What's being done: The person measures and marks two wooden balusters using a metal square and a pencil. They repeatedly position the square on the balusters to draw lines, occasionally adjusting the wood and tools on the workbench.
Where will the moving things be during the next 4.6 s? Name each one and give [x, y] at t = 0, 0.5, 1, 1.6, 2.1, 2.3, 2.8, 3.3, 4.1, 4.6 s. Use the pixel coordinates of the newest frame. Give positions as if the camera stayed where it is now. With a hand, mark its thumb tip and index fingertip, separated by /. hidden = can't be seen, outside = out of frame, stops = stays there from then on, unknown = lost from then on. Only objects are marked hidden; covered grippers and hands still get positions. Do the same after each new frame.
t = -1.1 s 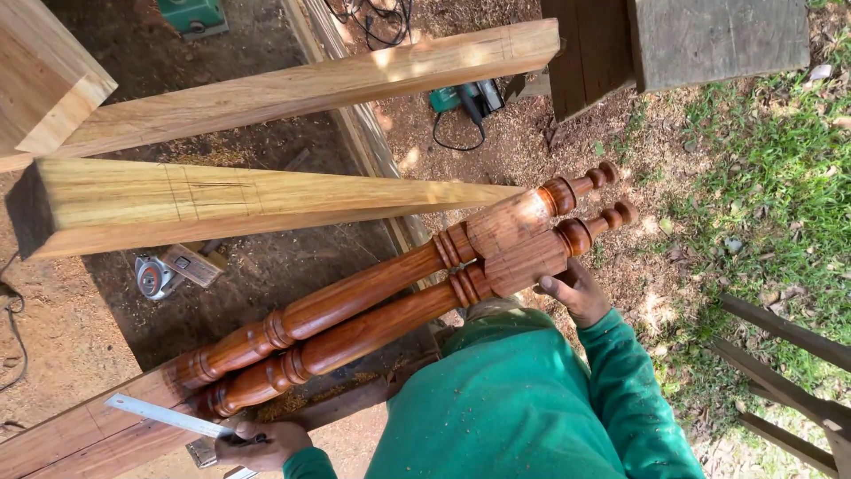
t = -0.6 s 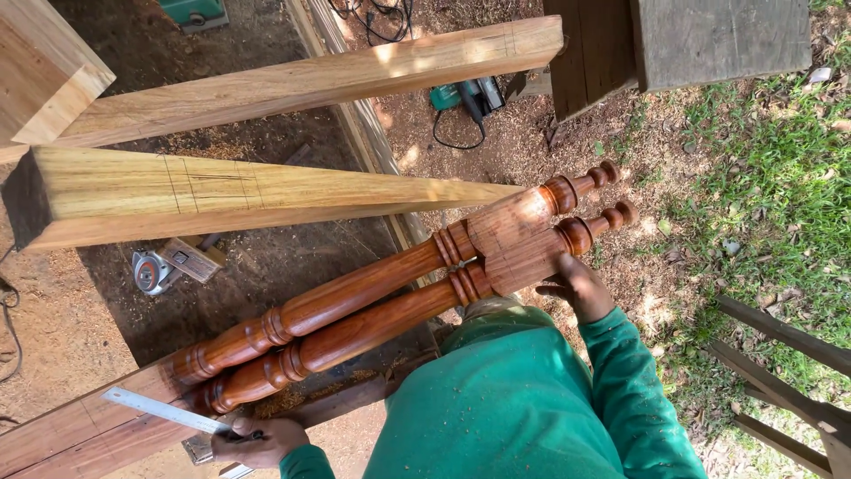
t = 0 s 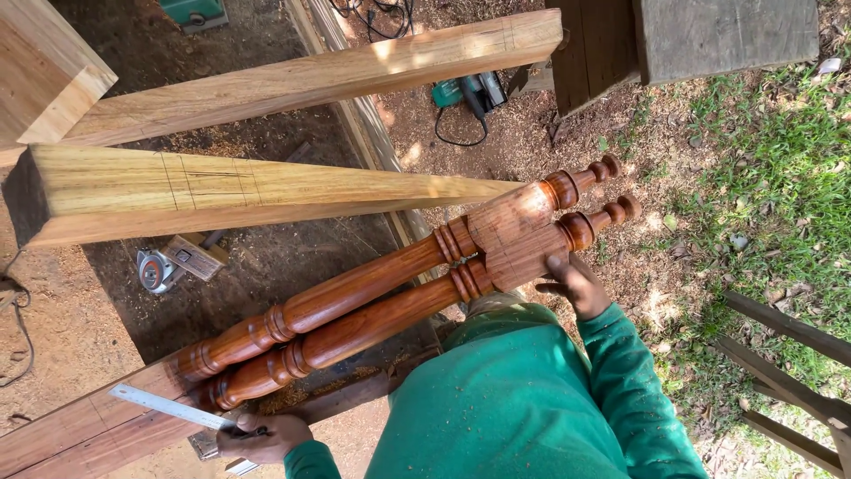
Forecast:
metal try square: [199, 418] [201, 416] [383, 391] [690, 350] [553, 332] [555, 317] [566, 294] [563, 294] [556, 296] [552, 295]
white pencil with black end: [249, 432] [250, 432] [346, 397] [537, 328] [542, 268] [533, 242] [518, 254] [508, 261] [506, 263] [496, 264]
right hand: [558, 261]/[541, 253] [551, 273]/[542, 251] [515, 329]/[507, 315] [701, 340]/[687, 331] [566, 334]/[548, 338] [570, 323]/[555, 318] [578, 302]/[576, 275] [573, 301]/[572, 275] [568, 304]/[567, 278] [562, 308]/[559, 281]

